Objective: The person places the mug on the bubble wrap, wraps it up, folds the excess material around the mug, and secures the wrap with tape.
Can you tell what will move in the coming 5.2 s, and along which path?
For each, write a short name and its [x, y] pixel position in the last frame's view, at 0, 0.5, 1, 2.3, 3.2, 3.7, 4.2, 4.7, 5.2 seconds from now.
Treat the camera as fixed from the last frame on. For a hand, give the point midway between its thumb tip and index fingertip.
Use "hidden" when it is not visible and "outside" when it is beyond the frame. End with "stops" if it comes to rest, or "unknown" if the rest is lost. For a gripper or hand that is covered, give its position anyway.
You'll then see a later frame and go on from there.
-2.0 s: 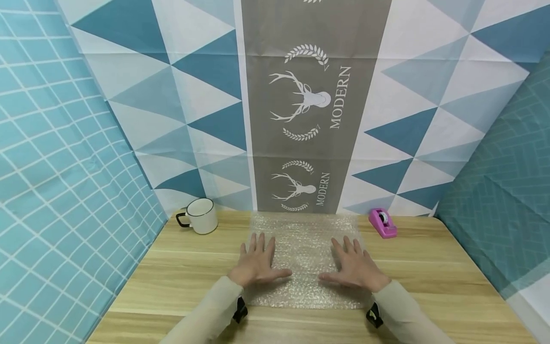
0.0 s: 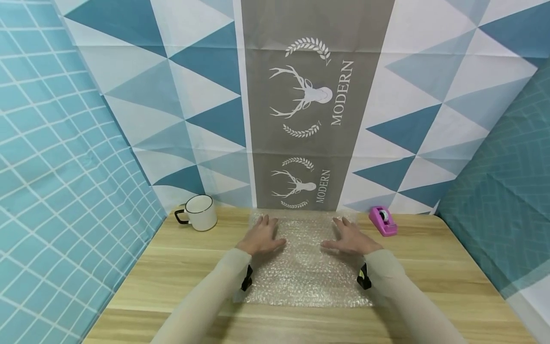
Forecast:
clear bubble wrap sheet: [305, 255] [305, 255] [305, 256] [303, 268] [301, 277] stops
left hand: [276, 231] [278, 236] [278, 238] [274, 251] [270, 259] unknown
right hand: [325, 232] [324, 236] [322, 239] [321, 250] [319, 259] [325, 252] [329, 242] [329, 249] [329, 250]

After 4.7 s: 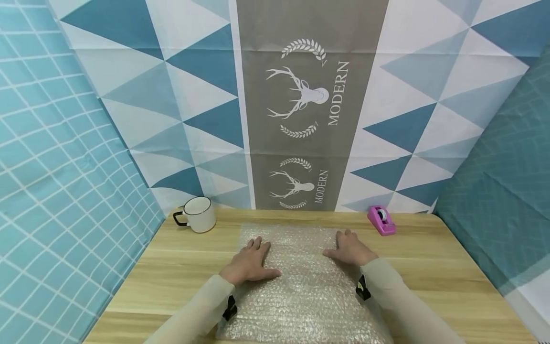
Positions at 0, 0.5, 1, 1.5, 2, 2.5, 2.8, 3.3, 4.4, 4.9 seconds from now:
left hand: [270, 260] [270, 260] [269, 259] [261, 256] [245, 250] [229, 231] [217, 223] [202, 213] [179, 208] [177, 213]

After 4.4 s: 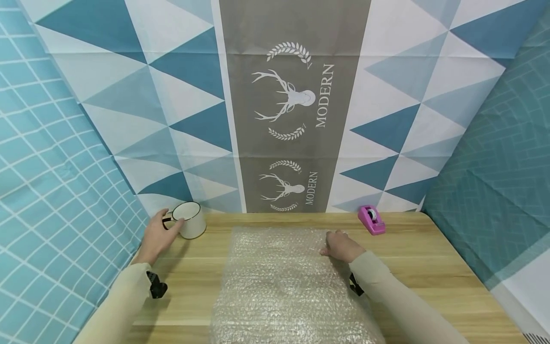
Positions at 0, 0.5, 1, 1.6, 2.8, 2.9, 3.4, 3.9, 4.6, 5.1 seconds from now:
white mug with black handle: [189, 220] [188, 221] [187, 222] [187, 223] [222, 227] [226, 229] [238, 235] [250, 245] [262, 252] [271, 254]
left hand: [167, 214] [165, 219] [163, 226] [163, 230] [197, 229] [201, 230] [213, 235] [225, 245] [237, 252] [247, 254]

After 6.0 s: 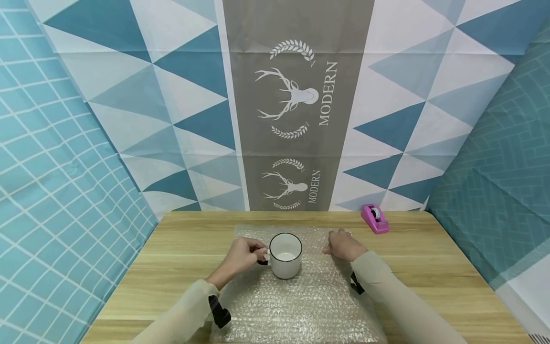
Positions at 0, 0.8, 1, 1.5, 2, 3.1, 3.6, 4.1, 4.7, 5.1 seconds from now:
left hand: [262, 253] [268, 256] [270, 256] [270, 256] [271, 254] [242, 233] [241, 229] [243, 218] [245, 221] [248, 229]

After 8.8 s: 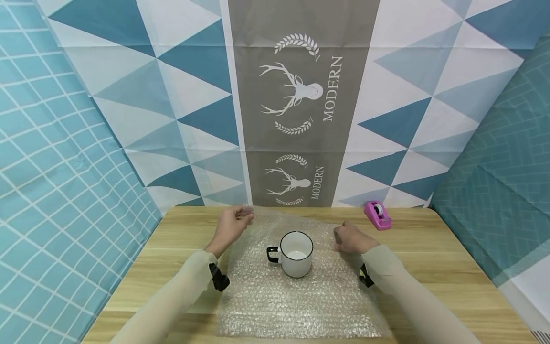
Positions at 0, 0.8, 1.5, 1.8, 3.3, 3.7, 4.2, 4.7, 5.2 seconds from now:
left hand: [248, 213] [254, 213] [260, 213] [265, 213] [283, 225] [289, 233] [299, 247] [291, 252] [290, 252]

